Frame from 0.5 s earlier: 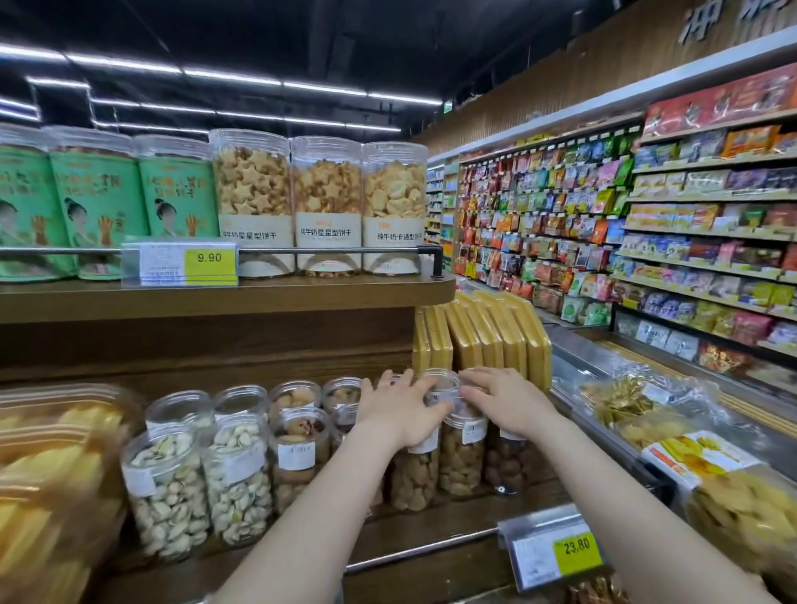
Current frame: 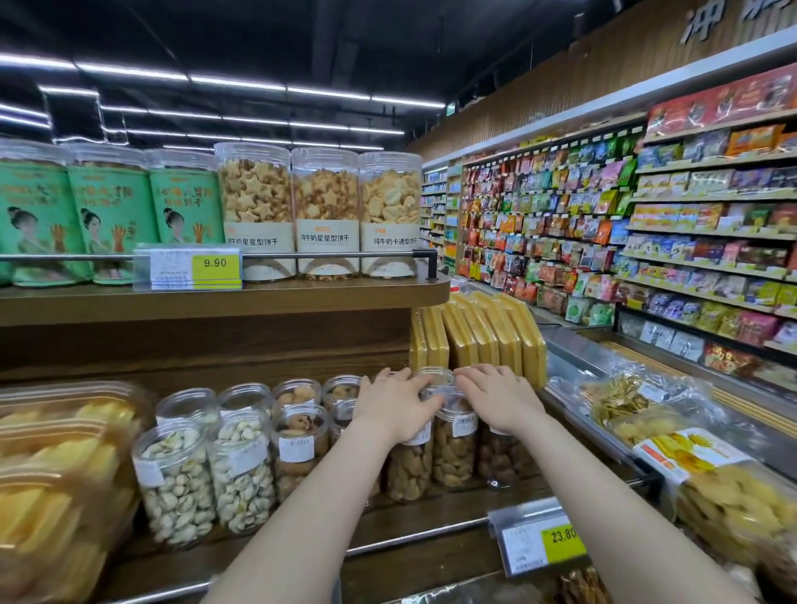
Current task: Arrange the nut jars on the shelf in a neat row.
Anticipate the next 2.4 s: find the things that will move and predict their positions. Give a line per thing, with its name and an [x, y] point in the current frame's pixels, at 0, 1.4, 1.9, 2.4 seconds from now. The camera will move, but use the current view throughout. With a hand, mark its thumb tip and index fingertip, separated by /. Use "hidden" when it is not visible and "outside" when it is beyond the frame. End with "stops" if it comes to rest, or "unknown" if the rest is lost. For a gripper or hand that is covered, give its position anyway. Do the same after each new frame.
clear jar of dark brown nuts: [501, 448] [502, 439] [498, 440] [501, 427]
left hand: [443, 388]/[432, 370] [465, 383]/[475, 365] [433, 377]/[414, 353] [385, 404]/[370, 377]
right hand: [458, 372]/[450, 364] [487, 369]/[466, 375] [475, 366]/[466, 363] [406, 395]/[398, 375]

